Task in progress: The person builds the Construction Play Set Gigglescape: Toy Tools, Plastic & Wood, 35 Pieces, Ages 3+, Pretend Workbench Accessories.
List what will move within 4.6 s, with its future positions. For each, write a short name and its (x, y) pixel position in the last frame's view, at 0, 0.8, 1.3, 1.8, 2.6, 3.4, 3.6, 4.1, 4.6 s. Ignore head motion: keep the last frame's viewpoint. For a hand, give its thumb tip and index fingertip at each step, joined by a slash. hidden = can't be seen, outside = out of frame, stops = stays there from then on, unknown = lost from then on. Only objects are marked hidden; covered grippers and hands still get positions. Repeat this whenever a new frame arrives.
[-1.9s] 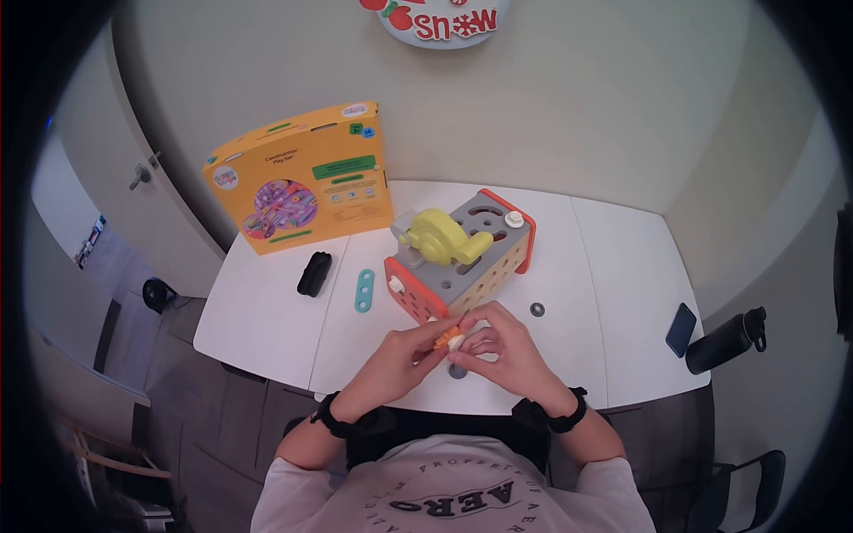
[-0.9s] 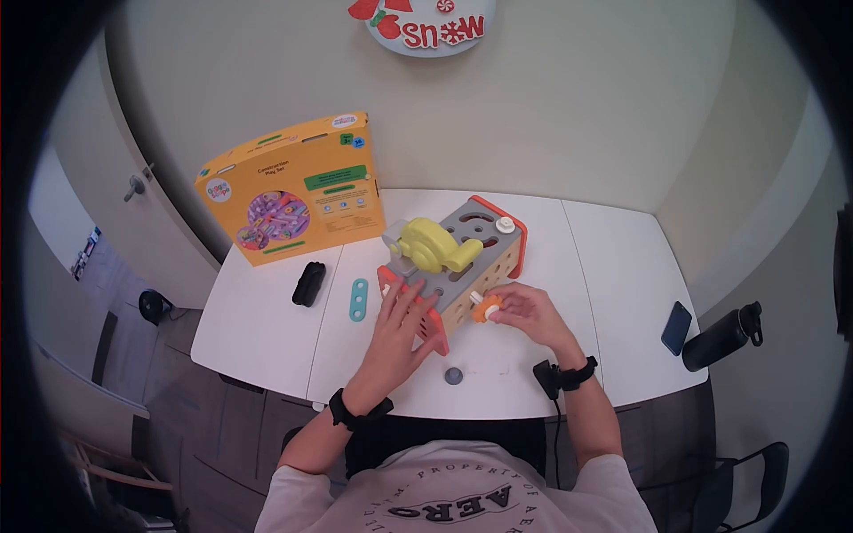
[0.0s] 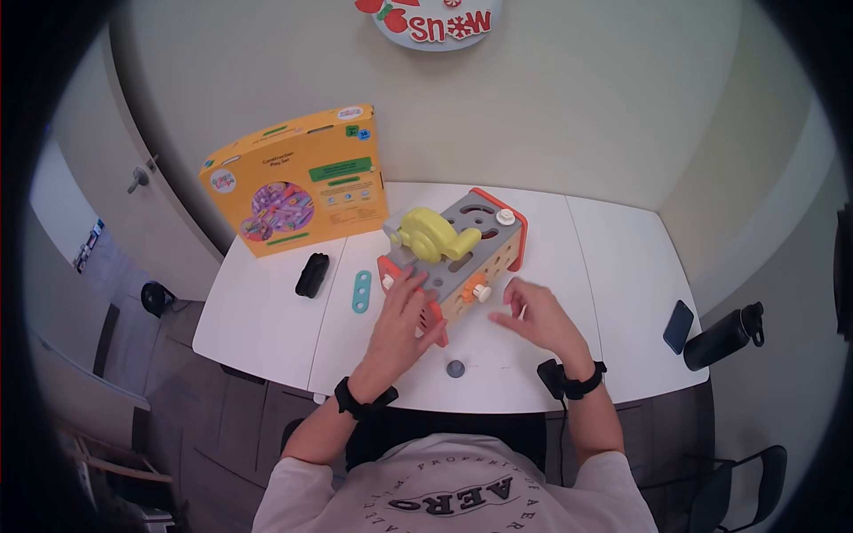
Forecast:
toy workbench with yellow saw: (456, 256) (439, 253) (439, 251) (440, 251) (439, 251) (444, 251) (440, 249) (450, 249) (463, 251)
gray toy bolt: (456, 368) (483, 318) (488, 278) (481, 273) (498, 260) stops
gray toy nut: hidden hidden hidden hidden hidden (493, 319) (474, 320) hidden hidden
left hand: (440, 326)/(431, 300) (398, 305)/(392, 283) (397, 307)/(394, 285) (397, 308)/(395, 286) (396, 306)/(395, 288) (448, 302)/(482, 271) (447, 292)/(469, 267) (435, 280)/(476, 253) (445, 282)/(490, 257)
right hand: (492, 323)/(499, 298) (483, 331)/(478, 317) (482, 292)/(487, 285) (482, 286)/(487, 282) (487, 284)/(500, 279) (492, 326)/(497, 317) (474, 326)/(477, 318) (471, 286)/(467, 277) (469, 274)/(470, 257)

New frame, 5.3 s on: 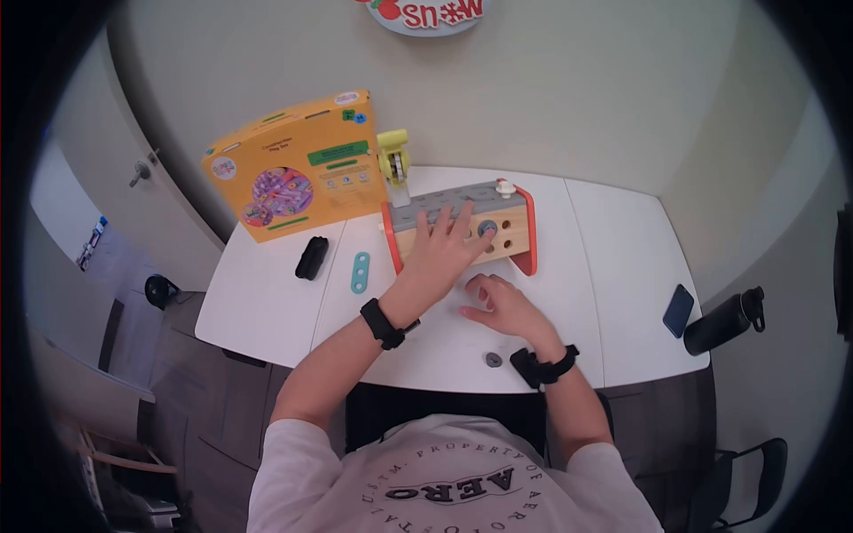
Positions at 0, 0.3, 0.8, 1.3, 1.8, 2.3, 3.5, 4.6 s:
gray toy nut: (493, 360) (525, 392) (499, 366) hidden hidden hidden hidden hidden
right hand: (461, 316)/(470, 291) (523, 401)/(512, 364) (498, 373)/(506, 364) (473, 250)/(477, 233) (491, 223)/(494, 211) (491, 225)/(486, 212) (488, 225)/(478, 213) (496, 219)/(478, 212)

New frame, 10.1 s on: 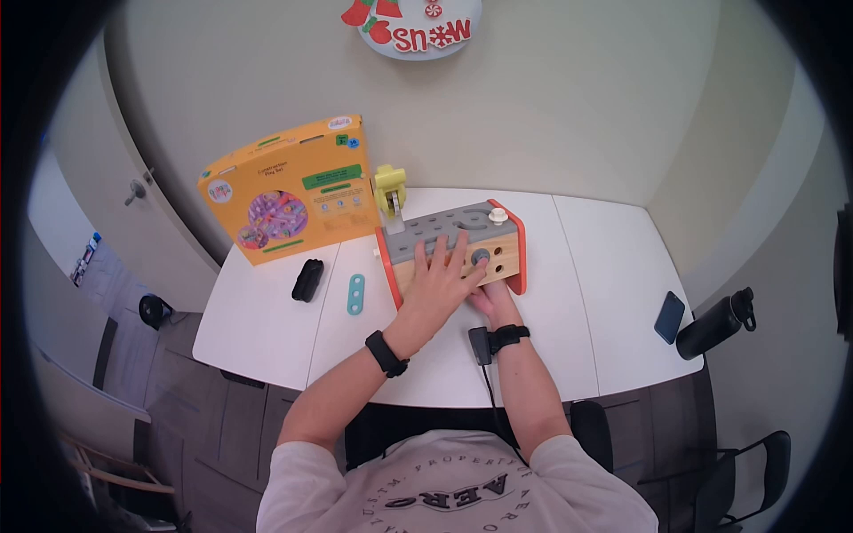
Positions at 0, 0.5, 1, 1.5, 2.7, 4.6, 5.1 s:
toy workbench with yellow saw: (452, 249) (452, 270) stops
left hand: (451, 281)/(482, 258) (390, 421)/(388, 367) (370, 405)/(393, 359) (427, 436)/(432, 423) (303, 442)/(304, 435) unknown
right hand: (475, 253)/(466, 247) (460, 314)/(456, 314) (463, 308)/(459, 308) (462, 313)/(459, 312) (457, 378)/(453, 375) unknown

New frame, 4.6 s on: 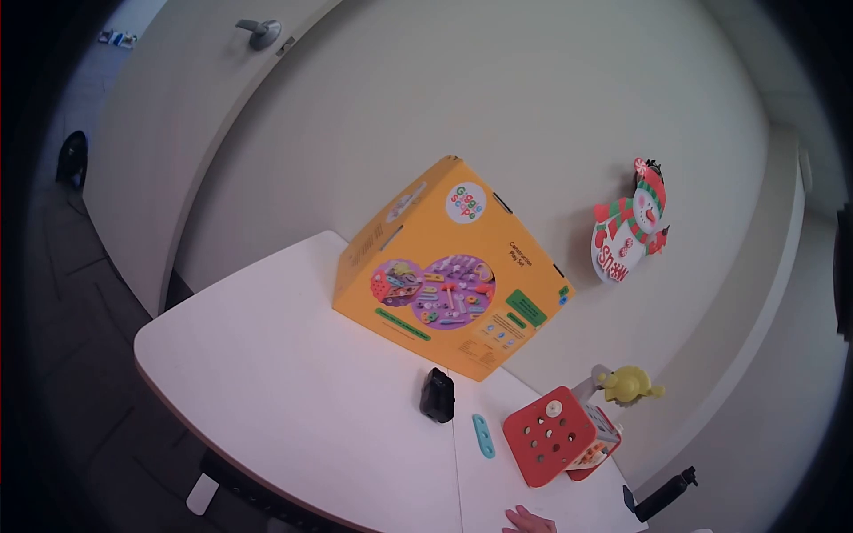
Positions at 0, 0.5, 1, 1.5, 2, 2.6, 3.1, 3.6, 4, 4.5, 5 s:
toy workbench with yellow saw: (566, 434) (566, 434) (566, 434) (566, 434) (566, 434) (566, 434) (567, 434) (578, 432) stops
gray toy nut: hidden hidden hidden hidden (660, 478) (609, 484) hidden hidden hidden hidden hidden

